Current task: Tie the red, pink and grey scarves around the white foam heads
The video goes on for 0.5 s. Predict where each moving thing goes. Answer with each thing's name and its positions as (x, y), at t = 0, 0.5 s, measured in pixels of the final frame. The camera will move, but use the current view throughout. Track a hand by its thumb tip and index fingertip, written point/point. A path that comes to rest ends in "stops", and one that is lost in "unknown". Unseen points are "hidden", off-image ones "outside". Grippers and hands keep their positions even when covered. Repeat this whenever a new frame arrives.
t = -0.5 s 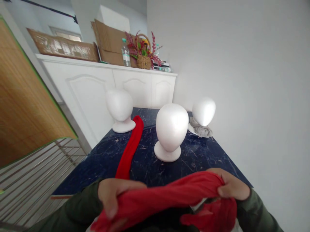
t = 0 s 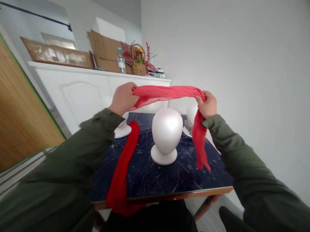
pink scarf: (170, 93) (147, 154)
left hand: (137, 98)/(137, 96) (153, 146)/(154, 151)
right hand: (197, 99)/(197, 96) (177, 151)/(179, 142)

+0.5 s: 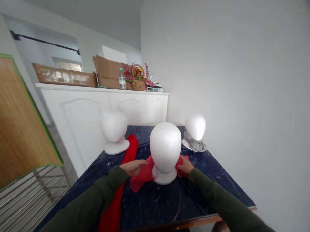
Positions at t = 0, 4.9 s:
white foam head: (166, 150) (213, 145)
pink scarf: (145, 173) (202, 165)
left hand: (151, 164)/(152, 170) (191, 166)/(189, 156)
right hand: (178, 167)/(179, 157) (209, 169)/(213, 168)

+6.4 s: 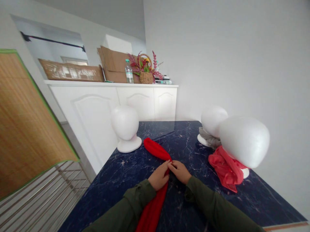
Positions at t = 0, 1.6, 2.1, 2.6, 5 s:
white foam head: (126, 126) (125, 126) (172, 144) (174, 156) (175, 158)
red scarf: (160, 184) (193, 177) (213, 221) outside (186, 220)
left hand: (167, 175)/(172, 162) (134, 141)/(124, 140) (171, 169)/(164, 156) (179, 189)/(166, 171) (183, 213)/(186, 207)
right hand: (169, 165)/(167, 169) (194, 166)/(195, 172) unknown

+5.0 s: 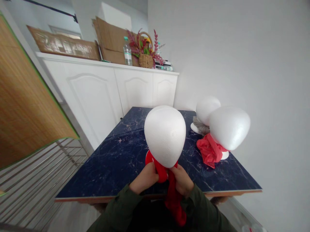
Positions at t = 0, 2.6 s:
white foam head: (165, 137) (244, 157)
red scarf: (167, 179) (221, 188)
left hand: (166, 177)/(170, 173) (219, 193)/(210, 171)
right hand: (166, 164)/(163, 164) (239, 180)/(234, 174)

